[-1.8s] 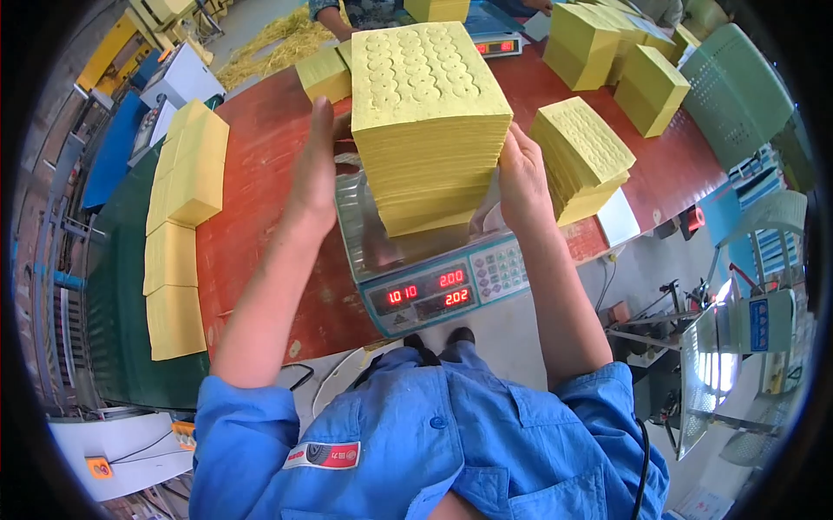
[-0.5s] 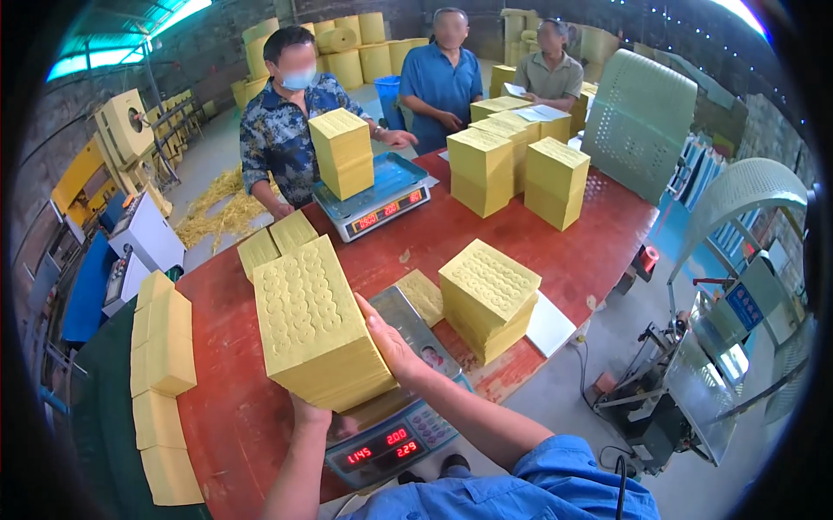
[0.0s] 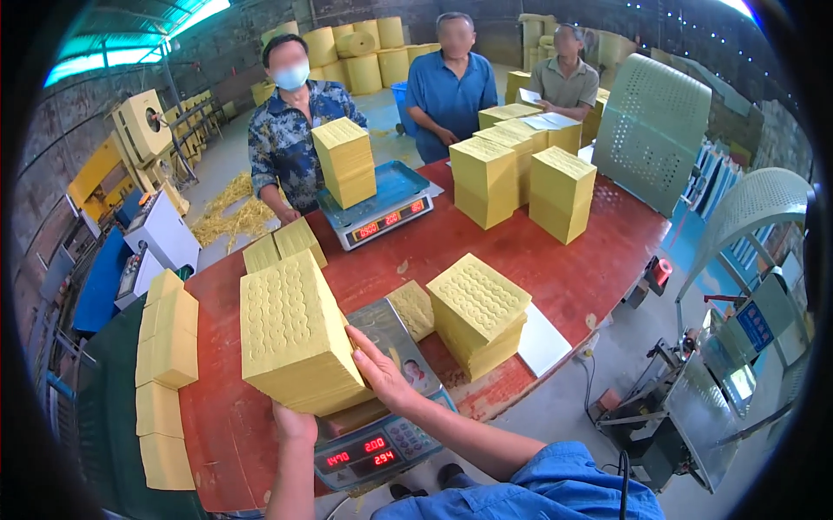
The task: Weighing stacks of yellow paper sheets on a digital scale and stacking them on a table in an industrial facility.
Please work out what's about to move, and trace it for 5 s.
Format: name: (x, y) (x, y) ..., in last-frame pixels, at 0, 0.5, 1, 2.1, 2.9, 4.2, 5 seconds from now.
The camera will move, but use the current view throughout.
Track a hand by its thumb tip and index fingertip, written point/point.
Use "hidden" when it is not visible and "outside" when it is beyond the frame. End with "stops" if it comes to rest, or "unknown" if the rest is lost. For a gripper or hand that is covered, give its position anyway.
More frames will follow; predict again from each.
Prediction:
thin bunch of yellow paper sheets: hidden hidden hidden (276, 342) (279, 314) (473, 290) (469, 302)
small yellow paper scrap: hidden hidden outside (411, 496) hidden hidden hidden
left hand: (274, 380)/(286, 362) (279, 468)/(286, 455) outside (340, 492)/(347, 486) (276, 349)/(275, 345) (456, 321)/(441, 316) (458, 322)/(432, 308)
right hand: (356, 354)/(349, 329) (392, 451)/(381, 430) outside (437, 494)/(421, 484) (395, 474)/(380, 469) (497, 284)/(482, 259) (502, 298)/(499, 277)

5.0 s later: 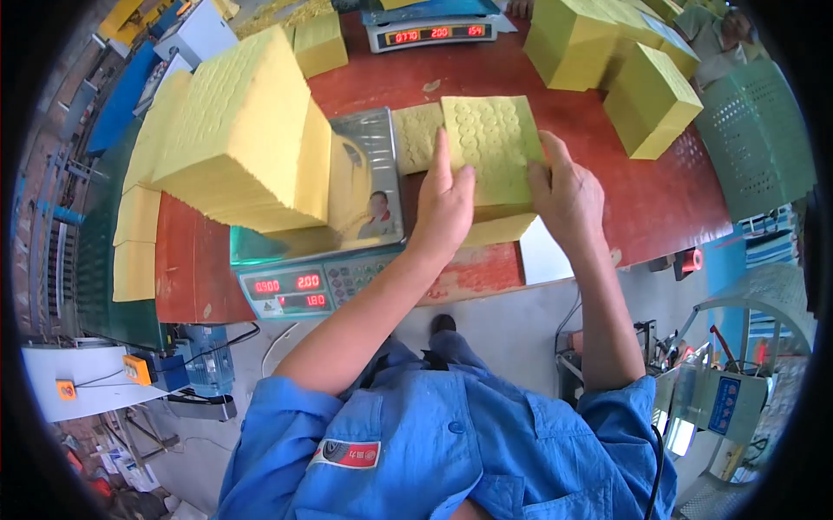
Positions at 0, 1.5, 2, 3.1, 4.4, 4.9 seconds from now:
tall yellow paper stack: (250, 140) (256, 127) (297, 157) (280, 173) (632, 216) (623, 126)
left hand: (468, 167)/(445, 137) (190, 187)/(214, 152) (251, 218)/(274, 195) (245, 162)/(266, 105) (679, 230)/(696, 173) (677, 135)/(644, 81)
right hand: (536, 165)/(545, 140) (352, 174)/(353, 151) (355, 182)/(353, 166) (369, 265)/(358, 254) (602, 271)/(591, 251) (625, 186)/(609, 174)

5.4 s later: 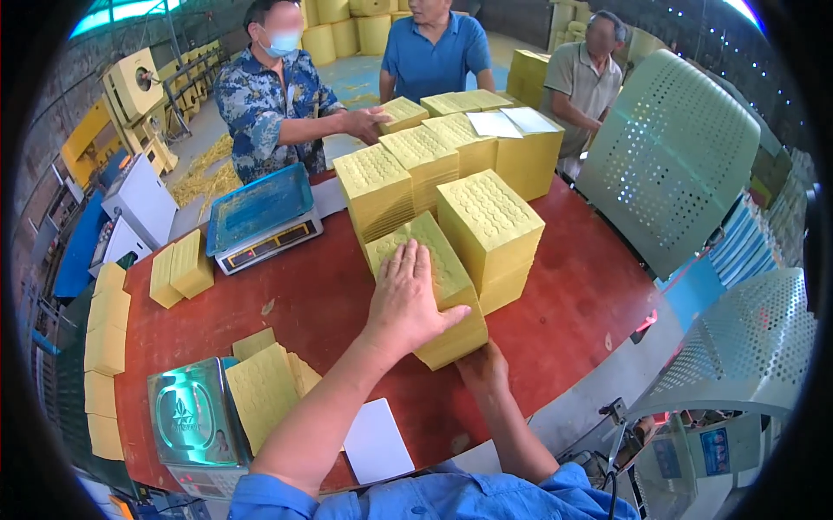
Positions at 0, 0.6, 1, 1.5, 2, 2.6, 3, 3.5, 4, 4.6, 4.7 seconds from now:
tall yellow paper stack: (427, 289) (437, 277) (434, 263) (414, 266) (455, 245) (529, 200) (532, 196) (543, 191) stops
tall yellow paper stack: (491, 237) (491, 237) (491, 237) (491, 237) (525, 214) (579, 175) (580, 170) (576, 169) (576, 169) hidden hidden
left hand: (463, 310)/(417, 245) (450, 309)/(441, 249) (442, 291)/(436, 231) (366, 294)/(374, 282) (428, 269)/(429, 262) (513, 210)/(505, 213) (516, 209)/(503, 210) (530, 255)/(536, 251) outside unknown
right hand: (485, 337)/(471, 328) (453, 347)/(464, 329) (443, 338)/(454, 317) (524, 307)/(535, 284) (535, 275)/(538, 248) (582, 224)/(581, 206) (584, 221)/(584, 205) (564, 274)/(566, 261) outside/(275, 482) outside (131, 517)/(121, 507)

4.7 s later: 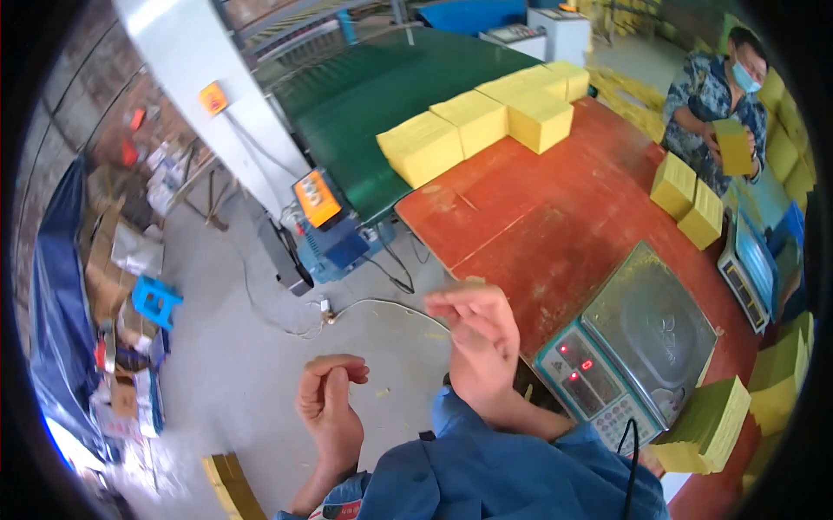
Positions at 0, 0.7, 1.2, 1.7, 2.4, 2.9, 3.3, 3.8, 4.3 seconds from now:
short yellow paper stack: (540, 117) (540, 117) (540, 117) (532, 122) (553, 202) (542, 252) (551, 240) (587, 189) (625, 164)
left hand: (341, 368)/(353, 365) (407, 125)/(414, 124) (508, 110)/(512, 103) (507, 124)/(514, 115) (515, 211)/(531, 200) (495, 276)/(519, 255) (502, 284)/(525, 269) (567, 226)/(587, 208) (613, 200)/(631, 176)
right hand: (461, 337)/(457, 299) (499, 153)/(503, 141) (529, 138)/(533, 129) (534, 102)/(542, 105) (561, 179)/(572, 185) (546, 224)/(558, 229) (550, 244)/(563, 231) (518, 265)/(532, 245) (505, 283)/(517, 268)

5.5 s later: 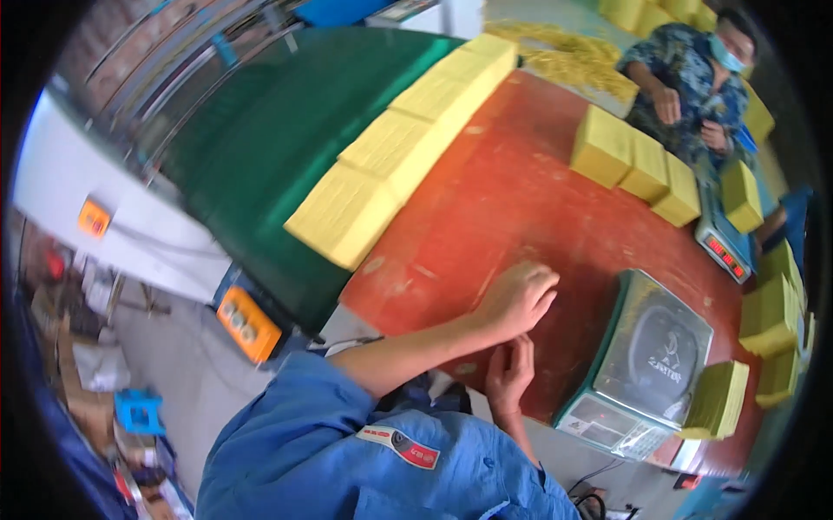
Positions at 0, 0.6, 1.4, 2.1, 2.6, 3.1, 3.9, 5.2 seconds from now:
short yellow paper stack: (342, 214) (342, 214) (354, 215) (344, 223) (403, 323) (440, 359) (503, 390) (688, 352)
left hand: (551, 293)/(554, 279) (310, 284)/(310, 271) (338, 199)/(354, 203) (330, 208)/(346, 211) (388, 311)/(402, 297) (423, 361)/(456, 317) (473, 390)/(495, 359) (674, 401)/(685, 379)
right hand: (501, 350)/(506, 335) (362, 308)/(346, 287) (379, 219)/(396, 211) (355, 238)/(390, 226) (407, 358)/(447, 337) (460, 406)/(458, 392) (528, 440)/(538, 419) (691, 359)/(696, 341)

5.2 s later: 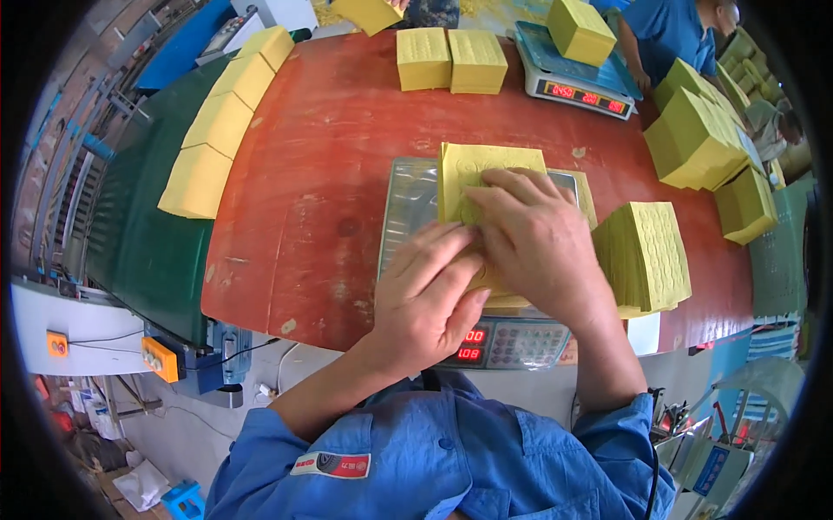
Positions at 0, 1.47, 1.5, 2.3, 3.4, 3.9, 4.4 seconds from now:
short yellow paper stack: (197, 182) (196, 180) (196, 181) (259, 245) (283, 331) (279, 340) (276, 339)
left hand: (481, 288)/(477, 252) (181, 176)/(194, 175) (182, 176)/(199, 173) (256, 247)/(284, 232) (251, 350)/(268, 336) (244, 347)/(263, 334) (244, 350)/(262, 335)
right hand: (489, 222)/(486, 196) (204, 178)/(220, 154) (203, 179)/(220, 153) (268, 217)/(268, 190) (283, 334)/(316, 320) (291, 361)/(322, 343) (289, 363)/(318, 332)

